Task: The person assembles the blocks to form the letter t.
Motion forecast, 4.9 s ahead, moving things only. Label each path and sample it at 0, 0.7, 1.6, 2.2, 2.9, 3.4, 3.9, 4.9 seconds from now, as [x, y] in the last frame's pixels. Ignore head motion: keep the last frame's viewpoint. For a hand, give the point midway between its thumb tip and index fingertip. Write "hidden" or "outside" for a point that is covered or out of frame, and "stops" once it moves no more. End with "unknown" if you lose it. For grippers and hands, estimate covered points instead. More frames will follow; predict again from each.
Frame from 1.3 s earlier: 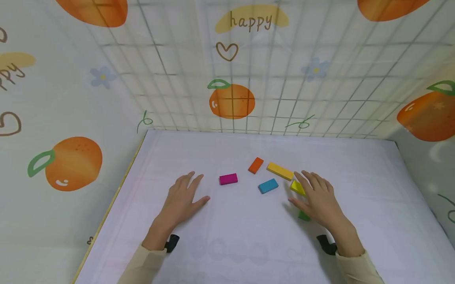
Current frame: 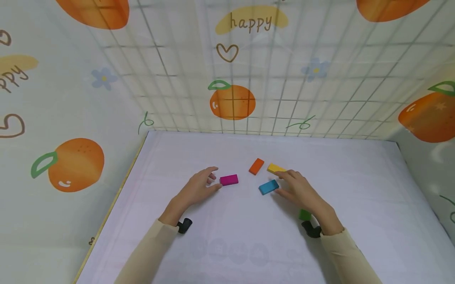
blue rectangular block: [269, 187] [269, 187] [269, 187] [269, 186] [269, 187] [266, 185] [260, 184] [250, 183]
right hand: [273, 183] [270, 186] [270, 187] [271, 187] [270, 188] [267, 187] [261, 187] [250, 186]

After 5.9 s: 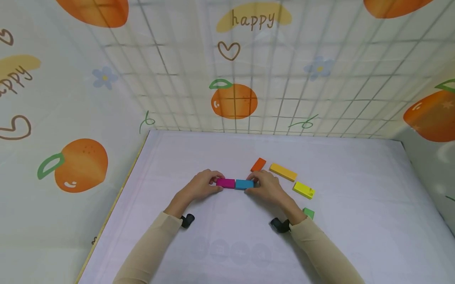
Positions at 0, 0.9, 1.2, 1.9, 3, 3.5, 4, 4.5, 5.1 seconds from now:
right hand: [245, 186] [243, 186] [243, 186] [243, 186] [255, 175] [259, 166] stops

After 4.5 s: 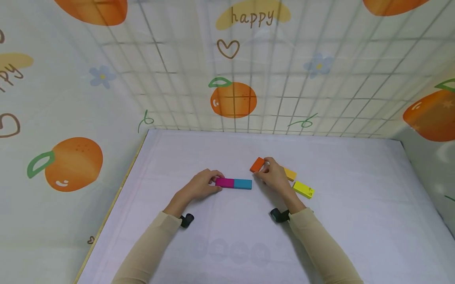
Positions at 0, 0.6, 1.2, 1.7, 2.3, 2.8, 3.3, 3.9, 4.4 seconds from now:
orange rectangular block: [257, 165] [256, 166] [251, 167] [245, 166] [238, 167] [236, 169] stops
right hand: [258, 166] [257, 167] [251, 167] [245, 167] [238, 168] [237, 169] stops

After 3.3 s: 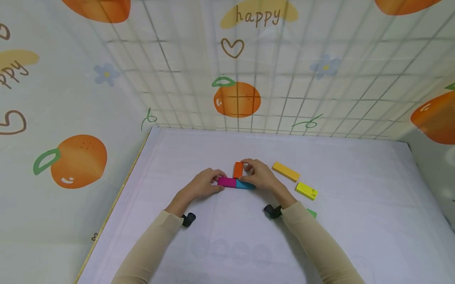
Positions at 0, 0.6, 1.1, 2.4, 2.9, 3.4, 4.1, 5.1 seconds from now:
right hand: [238, 170] [238, 171] [238, 171] [264, 168] [283, 165] [289, 168] [281, 171] [279, 173]

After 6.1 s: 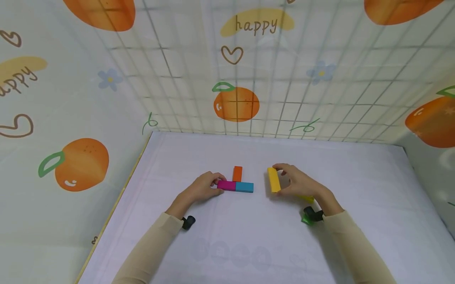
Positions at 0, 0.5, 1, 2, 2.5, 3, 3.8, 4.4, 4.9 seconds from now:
long golden-yellow block: [274, 180] [269, 186] [262, 191] [242, 199] [236, 201] stops
right hand: [272, 180] [267, 187] [260, 192] [241, 199] [235, 202] [233, 204] [232, 205] [233, 201] [245, 195]

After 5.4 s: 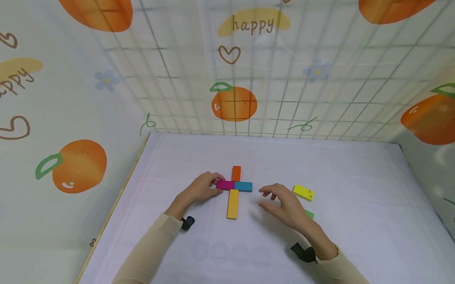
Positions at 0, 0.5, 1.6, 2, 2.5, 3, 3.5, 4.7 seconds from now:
small green square block: [309, 215] [309, 215] [309, 215] [309, 215] [307, 216] [300, 216] [287, 214] [256, 213]
right hand: [257, 198] [270, 204] [303, 214] [305, 217] [305, 218] [298, 218] [284, 217] [254, 215]

